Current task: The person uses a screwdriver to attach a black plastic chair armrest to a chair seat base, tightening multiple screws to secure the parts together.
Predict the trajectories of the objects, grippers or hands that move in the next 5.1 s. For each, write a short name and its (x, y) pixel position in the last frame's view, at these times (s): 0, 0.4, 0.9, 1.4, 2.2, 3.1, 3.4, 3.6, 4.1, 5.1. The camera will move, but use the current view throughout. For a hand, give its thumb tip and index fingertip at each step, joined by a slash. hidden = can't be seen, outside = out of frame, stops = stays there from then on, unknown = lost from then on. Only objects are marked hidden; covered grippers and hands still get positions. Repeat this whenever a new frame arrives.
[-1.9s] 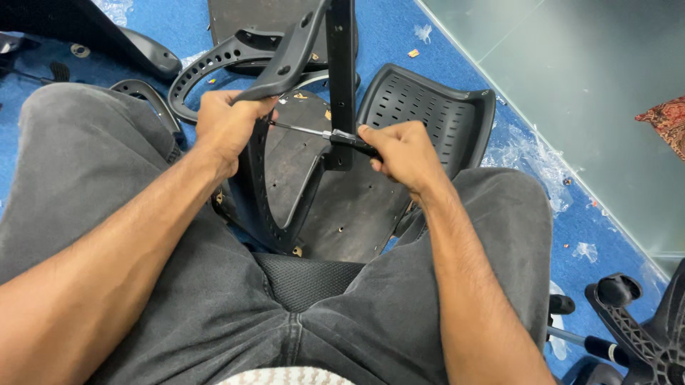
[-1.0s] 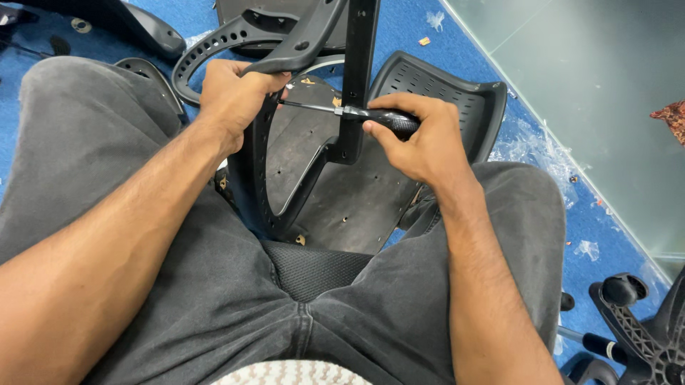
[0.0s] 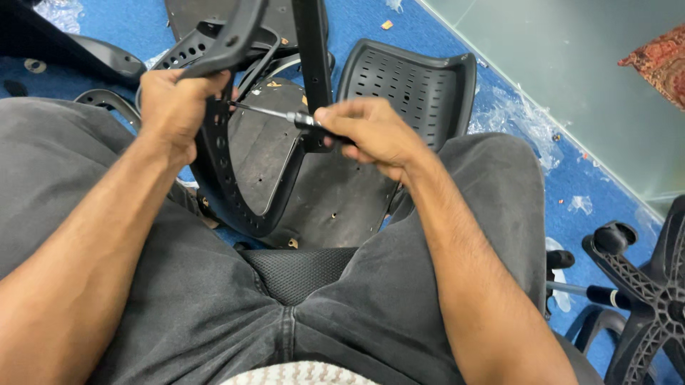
black plastic chair armrest: (212, 134) (215, 130) (216, 128) (220, 133) (212, 140) (202, 159) (201, 152) (199, 153) (195, 159) (197, 151)
black-handled screwdriver: (300, 119) (305, 109) (304, 106) (308, 109) (293, 123) (286, 115) (289, 128) (288, 103) (298, 104) (294, 106)
left hand: (227, 72)/(231, 80) (226, 68)/(231, 76) (225, 68)/(231, 78) (228, 74)/(232, 84) (230, 84)/(229, 96) (229, 93)/(215, 99) (218, 80)/(214, 97) (217, 79)/(210, 91) (231, 82)/(219, 82) (226, 85)/(217, 88)
right hand: (324, 116)/(327, 125) (333, 100)/(336, 113) (327, 110)/(333, 98) (327, 116)/(329, 100) (314, 119)/(323, 125) (313, 126)/(312, 104) (308, 124)/(313, 134) (314, 119)/(319, 100) (319, 116)/(326, 103) (322, 105)/(326, 102)

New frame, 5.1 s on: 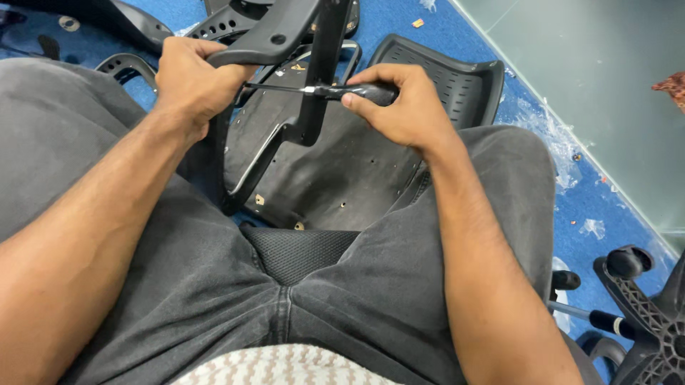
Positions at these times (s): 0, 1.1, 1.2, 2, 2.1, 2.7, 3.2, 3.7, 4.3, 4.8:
black plastic chair armrest: (218, 128) (229, 114) (229, 114) (230, 109) (227, 108) (209, 94) (212, 92) (217, 87) (211, 71) (214, 79)
black-handled screwdriver: (319, 91) (320, 78) (320, 79) (321, 80) (317, 82) (298, 88) (300, 85) (316, 72) (324, 57) (318, 66)
left hand: (253, 64)/(244, 67) (253, 51)/(248, 68) (254, 51)/(248, 67) (256, 50)/(246, 66) (255, 49)/(247, 62) (230, 34)/(229, 41) (230, 30)/(233, 36) (221, 14)/(227, 22) (185, 7)/(207, 4) (208, 1)/(223, 11)
right hand: (348, 92)/(352, 90) (343, 90)/(351, 63) (344, 91)/(352, 66) (344, 94)/(350, 67) (343, 99)/(348, 69) (325, 93)/(323, 95) (327, 82)/(329, 94) (336, 73)/(348, 81) (358, 57)/(355, 73) (339, 77)/(344, 62)

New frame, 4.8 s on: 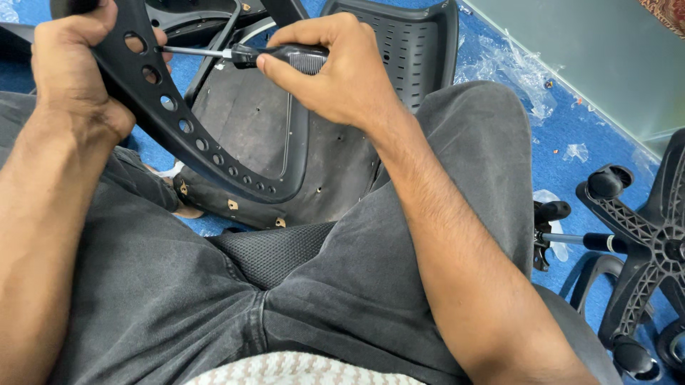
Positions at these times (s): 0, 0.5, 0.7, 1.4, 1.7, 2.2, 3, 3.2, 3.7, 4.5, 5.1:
black plastic chair armrest: (139, 91) (159, 112) (162, 112) (160, 118) (160, 124) (156, 121) (164, 115) (160, 113) (180, 109) (193, 100) (195, 109)
black-handled screwdriver: (242, 56) (250, 76) (253, 84) (244, 90) (251, 97) (249, 101) (250, 77) (248, 97) (252, 128) (260, 84) (277, 108)
left hand: (106, 4)/(129, 13) (156, 40)/(163, 56) (157, 48)/(165, 58) (166, 55)/(171, 66) (169, 54)/(172, 65) (162, 58)/(169, 65) (162, 43)/(170, 58) (160, 46)/(167, 56) (178, 33)/(188, 43) (177, 21)/(191, 34) (180, 38)/(202, 57)
right hand: (267, 63)/(270, 46) (274, 91)/(266, 61) (273, 89)/(270, 70) (260, 93)/(274, 95) (259, 96)/(276, 98) (255, 96)/(268, 106) (268, 75)/(273, 70) (269, 76)/(271, 105) (245, 105)/(262, 93) (217, 63)/(232, 68) (228, 53)/(235, 67)

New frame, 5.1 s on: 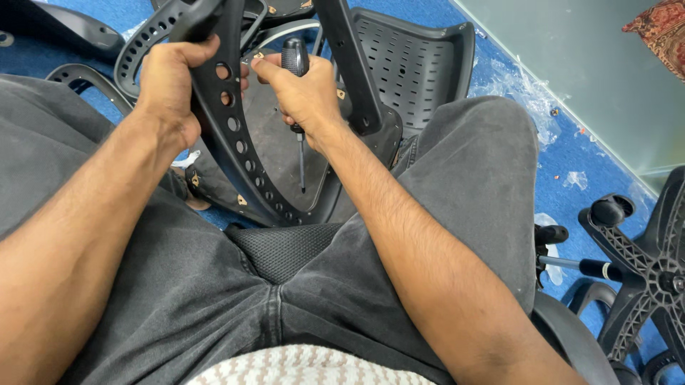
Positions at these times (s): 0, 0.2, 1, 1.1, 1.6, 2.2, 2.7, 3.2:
black plastic chair armrest: (219, 107) (241, 126) (285, 124) (287, 123) (270, 120) (215, 131) (195, 139) (168, 135)
black-handled screwdriver: (298, 112) (304, 109) (321, 129) (324, 128) (309, 123) (241, 129) (233, 124) (257, 90)
left hand: (214, 39)/(232, 58) (262, 76)/(259, 82) (301, 148)/(263, 132) (301, 146)/(264, 125) (286, 145)/(251, 121) (226, 50)/(210, 67) (220, 72)/(209, 59) (169, 51)/(160, 74)
right hand: (258, 57)/(262, 71) (286, 39)/(285, 58) (289, 90)/(303, 104) (292, 92)/(304, 103) (272, 105)/(281, 109) (222, 156)/(232, 142) (214, 162)/(249, 145) (236, 107)/(266, 105)

